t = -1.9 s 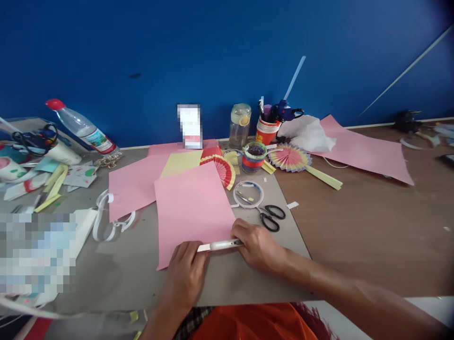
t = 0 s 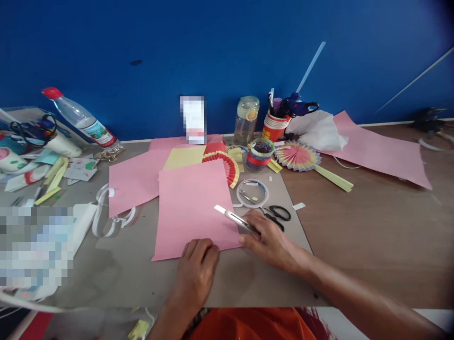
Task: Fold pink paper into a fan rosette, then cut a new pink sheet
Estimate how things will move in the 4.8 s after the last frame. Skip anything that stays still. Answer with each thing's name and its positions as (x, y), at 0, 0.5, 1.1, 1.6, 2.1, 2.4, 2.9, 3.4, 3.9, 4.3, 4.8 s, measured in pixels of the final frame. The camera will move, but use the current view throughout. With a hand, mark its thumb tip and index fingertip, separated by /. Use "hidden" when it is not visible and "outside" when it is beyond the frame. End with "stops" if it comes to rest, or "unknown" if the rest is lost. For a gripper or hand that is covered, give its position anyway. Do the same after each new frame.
pink paper sheet with folded edge: (195, 210) (196, 210) (196, 208) (196, 208) (197, 208) (197, 208) (197, 206) (199, 206) (210, 202) (201, 205) (198, 206)
white utility knife: (238, 220) (238, 232) (248, 243) (251, 241) (255, 244) (255, 244) (255, 243) (256, 247) (256, 250) stops
left hand: (210, 253)/(219, 252) (209, 254)/(221, 251) (211, 257)/(222, 250) (209, 258)/(224, 253) (209, 258)/(224, 254) (208, 258)/(224, 253) (206, 255)/(223, 252) (207, 252)/(222, 247) (218, 254)/(225, 253) (228, 259)/(237, 253) (228, 259)/(240, 253)
right hand: (241, 236)/(237, 231) (255, 234)/(240, 230) (271, 241)/(252, 239) (275, 241)/(254, 235) (281, 242)/(259, 237) (281, 244)/(260, 238) (279, 244)/(259, 238) (280, 246)/(261, 241) (278, 250)/(260, 243) (279, 252)/(260, 246) (288, 257)/(262, 251)

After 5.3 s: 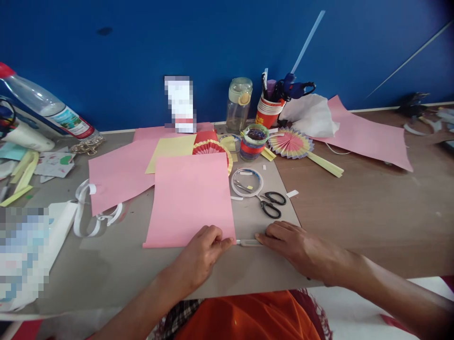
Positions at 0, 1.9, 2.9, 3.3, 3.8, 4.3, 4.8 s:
white utility knife: (252, 243) hidden (255, 242) (253, 247) (251, 246) (262, 250) (253, 243)
left hand: (219, 247)/(238, 241) (221, 245)/(236, 246) (220, 244)/(231, 241) (220, 244)/(230, 243) (219, 243)/(231, 247) (223, 247)/(233, 249) (217, 245)/(224, 252)

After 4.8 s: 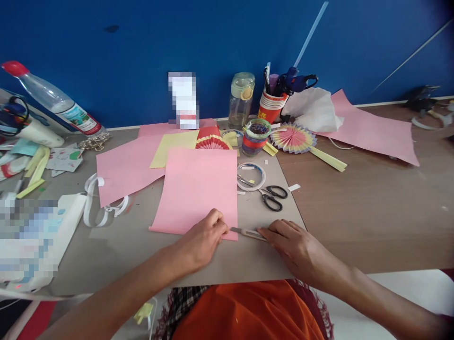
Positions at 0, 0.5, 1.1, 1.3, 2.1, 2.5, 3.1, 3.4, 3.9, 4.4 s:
white utility knife: (254, 234) (253, 237) (255, 225) (257, 228) (259, 233) (255, 236) (249, 242) stops
right hand: (279, 241)/(257, 234) (278, 238)/(257, 235) (271, 234)/(261, 235) (267, 236)/(268, 249) (276, 236)/(261, 231) unknown

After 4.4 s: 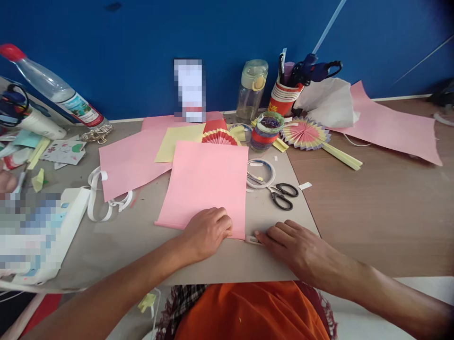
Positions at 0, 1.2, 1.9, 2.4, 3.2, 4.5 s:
white utility knife: (254, 240) (252, 244) (249, 243) (256, 242) (263, 234) (259, 243)
right hand: (281, 248)/(256, 238) (277, 252)/(252, 240) (272, 254)/(250, 240) (280, 249)/(256, 236) (292, 240)/(267, 231) (282, 252)/(258, 244)

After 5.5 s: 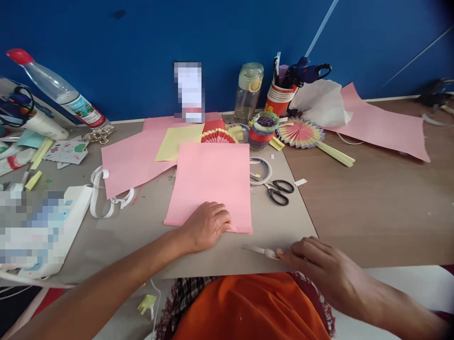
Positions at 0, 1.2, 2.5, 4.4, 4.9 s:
pink paper sheet with folded edge: (212, 185) (217, 188) (212, 186) (185, 205) (211, 196)
white utility knife: (274, 254) (249, 235) (272, 260) (280, 240) (240, 189)
left hand: (230, 224)/(227, 228) (217, 236)/(225, 237) (222, 225)/(222, 231) (221, 229)/(229, 227) (235, 226)/(237, 229)
right hand: (304, 265)/(274, 254) (273, 238)/(251, 237) (301, 262)/(272, 258) (303, 251)/(275, 240) (254, 199)/(237, 186)

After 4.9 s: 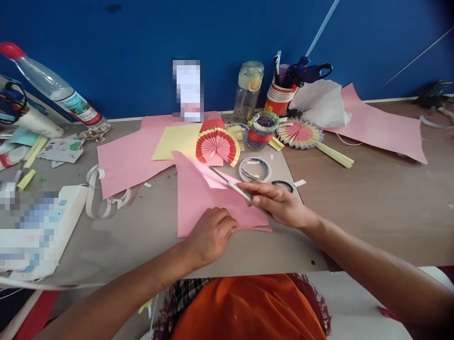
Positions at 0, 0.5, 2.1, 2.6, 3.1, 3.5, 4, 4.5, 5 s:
pink paper sheet with folded edge: (209, 196) (224, 186) (220, 206) (222, 208) (225, 204) (208, 206) (224, 208) (226, 191) (226, 195)
white utility knife: (239, 190) (237, 208) hidden hidden hidden (288, 245) (257, 232) (241, 223) (232, 228)
left hand: (233, 227)/(235, 230) (224, 236)/(232, 236) (219, 233)/(236, 230) (219, 232)/(237, 227) (223, 234)/(234, 233) (216, 235)/(223, 234) (231, 241)/(237, 240) (210, 243)/(220, 241) (208, 246)/(218, 244)
right hand: (253, 200)/(236, 187) (254, 211)/(235, 205) unknown

